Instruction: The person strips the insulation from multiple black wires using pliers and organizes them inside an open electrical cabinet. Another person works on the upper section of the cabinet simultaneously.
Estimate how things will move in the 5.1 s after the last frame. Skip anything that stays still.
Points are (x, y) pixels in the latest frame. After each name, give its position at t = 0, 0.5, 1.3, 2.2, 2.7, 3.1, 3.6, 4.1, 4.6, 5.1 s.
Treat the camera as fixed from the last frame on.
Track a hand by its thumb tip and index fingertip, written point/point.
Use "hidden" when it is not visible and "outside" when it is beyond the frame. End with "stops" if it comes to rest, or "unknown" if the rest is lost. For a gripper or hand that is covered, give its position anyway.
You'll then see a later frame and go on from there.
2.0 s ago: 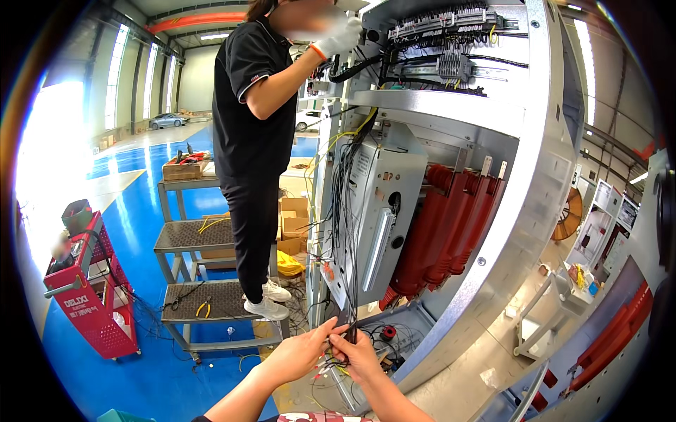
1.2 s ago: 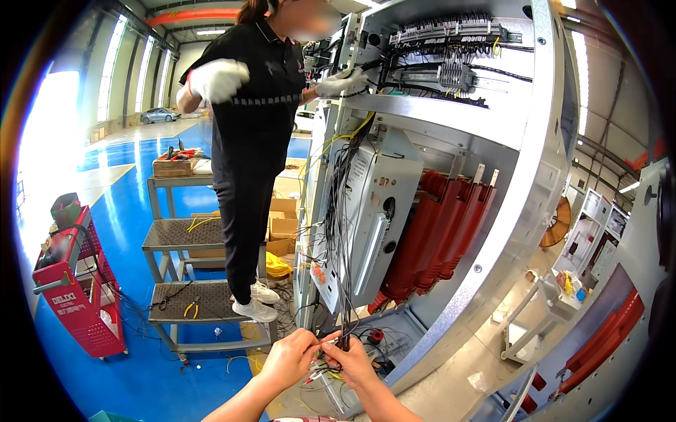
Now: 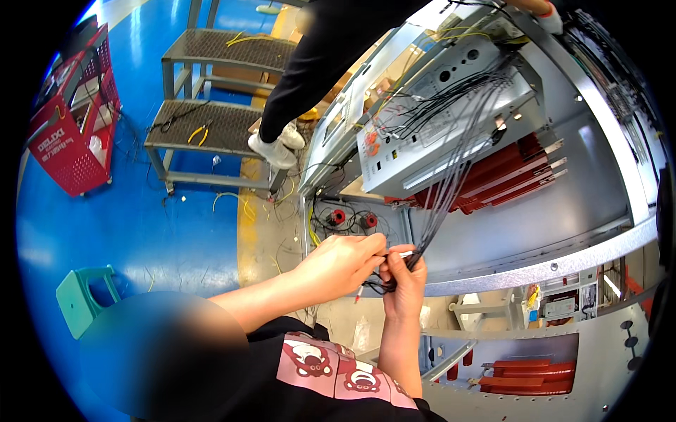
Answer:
bundle of black wires with white sleeves and red tips: (435, 216) (419, 202) (420, 199) (417, 196) (436, 208) (439, 223) (441, 221) (430, 209) (433, 229) (420, 239)
left hand: (377, 261)/(374, 253) (366, 241)/(363, 237) (339, 208)/(336, 182) (308, 277)/(309, 262) (254, 288)/(255, 280) (251, 281)/(251, 273) (260, 285)/(262, 277) (266, 263)/(270, 255) (386, 253)/(385, 241) (386, 274)/(379, 270)
right hand: (393, 251)/(393, 250) (389, 234)/(390, 234) (391, 227)/(389, 226) (389, 221)/(386, 220) (403, 234)/(401, 234) (413, 242)/(410, 240) (418, 242)/(415, 241) (403, 233)/(401, 231) (417, 252)/(409, 241) (402, 264)/(395, 256)

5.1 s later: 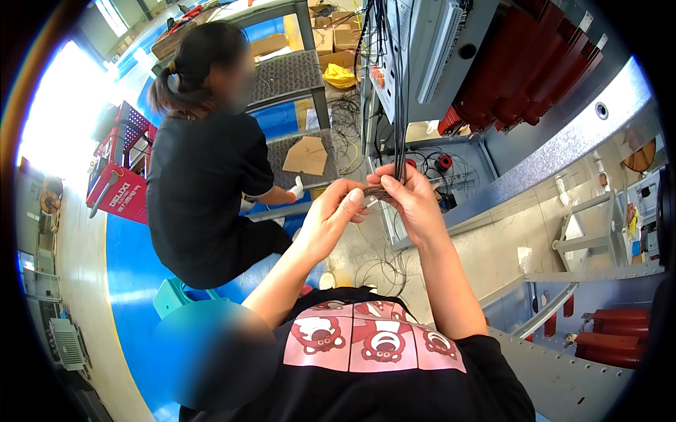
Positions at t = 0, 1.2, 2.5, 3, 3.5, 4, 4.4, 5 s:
bundle of black wires with white sleeves and red tips: (400, 142) (372, 157) (395, 134) (395, 164) (385, 167) (381, 141) (384, 135) (396, 133)
left hand: (356, 191)/(366, 192) (332, 218)/(334, 209) (353, 210)/(356, 202) (333, 219)/(333, 222) (334, 229)/(329, 227) (334, 220)/(330, 222) (336, 227)/(331, 232) (336, 223)/(329, 219)
right hand: (386, 178)/(379, 172) (355, 212)/(361, 201) (388, 191)/(393, 171) (360, 215)/(361, 205) (342, 232)/(343, 218) (347, 219)/(348, 212) (349, 215)/(342, 212) (357, 207)/(354, 204)

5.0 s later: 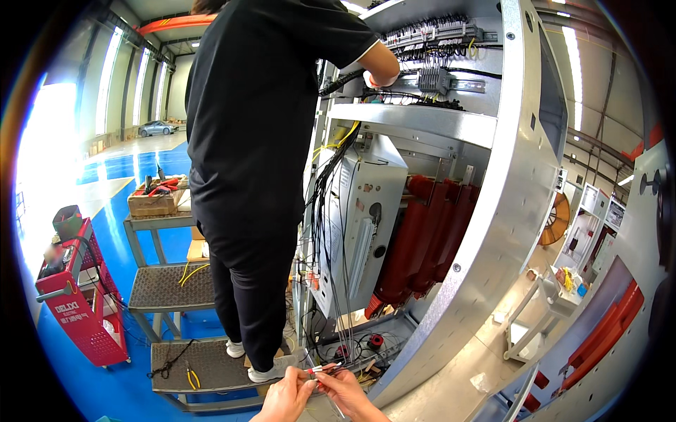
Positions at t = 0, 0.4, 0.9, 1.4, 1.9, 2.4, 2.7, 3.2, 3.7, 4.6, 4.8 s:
bundle of black wires with white sleeves and red tips: (341, 322) (340, 322) (340, 320) (333, 326) (344, 321) (341, 322) (330, 330) (338, 340) (345, 338) (338, 345) (340, 344)
right hand: (320, 373)/(317, 372) (318, 376)/(313, 375) (318, 376)/(313, 374) (315, 377)/(314, 374) (332, 366)/(327, 365) (319, 377)/(315, 374) (325, 372)/(323, 367) (324, 374)/(320, 371) (327, 370)/(326, 370) (314, 382)/(314, 377) (319, 378)/(320, 376)

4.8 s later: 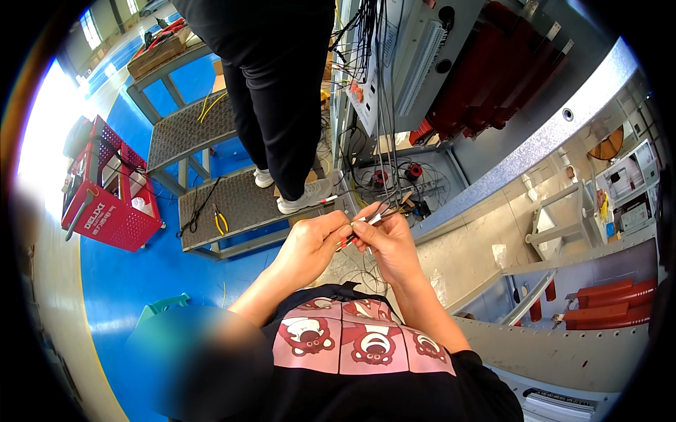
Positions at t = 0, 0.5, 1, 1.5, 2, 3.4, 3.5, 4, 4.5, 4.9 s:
bundle of black wires with white sleeves and red tips: (391, 174) (396, 164) (391, 164) (385, 166) (379, 171) (380, 155) (376, 157) (371, 172) (366, 164) (383, 158)
left hand: (348, 226)/(340, 234) (345, 226)/(339, 234) (355, 216)/(355, 217) (351, 214)/(346, 212) (348, 219)/(342, 218) (345, 230)/(338, 226) (337, 226)/(334, 222) (325, 234)/(321, 226) (325, 228)/(324, 225) (339, 225)/(335, 224)
right hand: (358, 223)/(359, 219) (367, 213)/(364, 212) (361, 210)/(366, 205) (360, 213)/(358, 214) (355, 219)/(362, 209) (372, 213)/(372, 203) (359, 220)/(362, 208) (334, 227)/(335, 220) (345, 218)/(346, 206) (348, 218)/(349, 214)

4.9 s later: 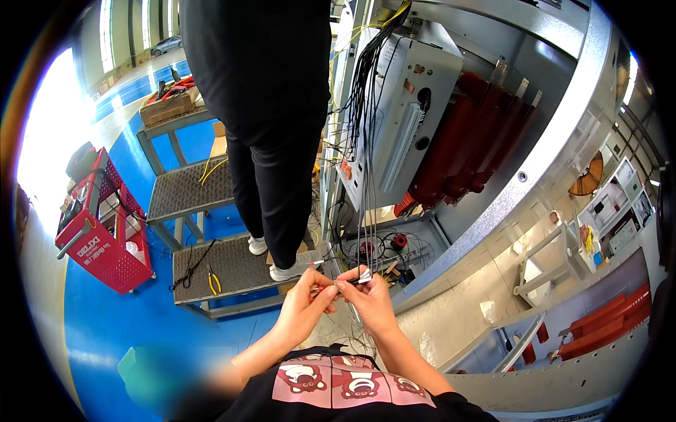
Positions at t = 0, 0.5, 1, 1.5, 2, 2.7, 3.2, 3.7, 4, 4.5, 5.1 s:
bundle of black wires with white sleeves and red tips: (368, 232) (371, 235) (358, 220) (364, 200) (368, 215) (380, 218) (381, 213) (364, 232) (356, 238) (350, 242) (349, 228)
left hand: (331, 289)/(327, 288) (333, 287)/(331, 284) (332, 281)/(334, 284) (338, 281)/(336, 283) (337, 282)/(339, 284) (303, 257)/(311, 249) (328, 254)/(331, 255) (338, 276)/(337, 281) (340, 287)/(347, 296) (333, 296)/(341, 295) (337, 284)/(339, 297)
right hand: (339, 283)/(340, 279) (347, 280)/(355, 267) (338, 276)/(339, 271) (351, 262)/(344, 255) (347, 262)/(326, 270) (354, 255)/(345, 252) (355, 254)/(347, 249) (346, 271)/(336, 268) (346, 277)/(332, 276) (350, 278)/(336, 275) (333, 267)/(330, 269)

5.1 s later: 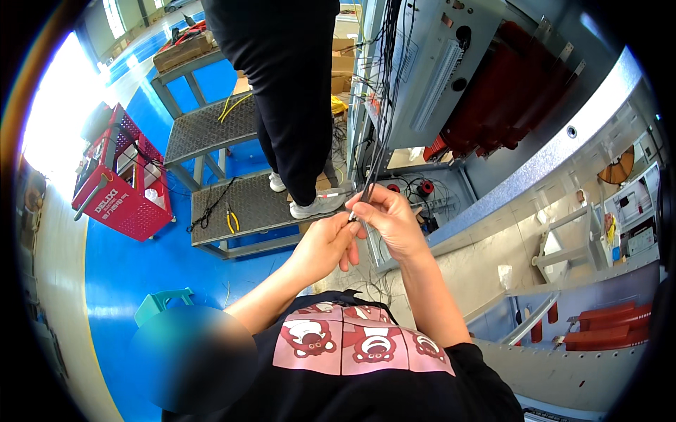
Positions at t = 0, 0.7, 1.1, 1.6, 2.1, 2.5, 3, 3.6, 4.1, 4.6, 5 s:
bundle of black wires with white sleeves and red tips: (376, 160) (379, 171) (381, 172) (367, 173) (377, 175) (380, 173) (384, 173) (388, 174) (373, 168) (372, 162) (383, 168)
left hand: (357, 223)/(359, 238) (354, 228)/(349, 247) (344, 223)/(357, 229) (347, 233)/(349, 235) (353, 228)/(363, 231) (357, 235)/(360, 234) (358, 239)/(361, 242) (362, 256)/(360, 249) (352, 245)/(343, 241) (355, 239)/(354, 242) (367, 246)/(360, 250)
right hand: (354, 203)/(351, 206) (354, 214)/(341, 217) (354, 220)/(346, 215) (356, 217)/(344, 216) (385, 195)/(366, 185) (372, 199)/(360, 209) (426, 180)/(429, 171) (346, 214)/(340, 205) (361, 234)/(358, 229) (360, 237)/(359, 232) (380, 234)/(385, 228)

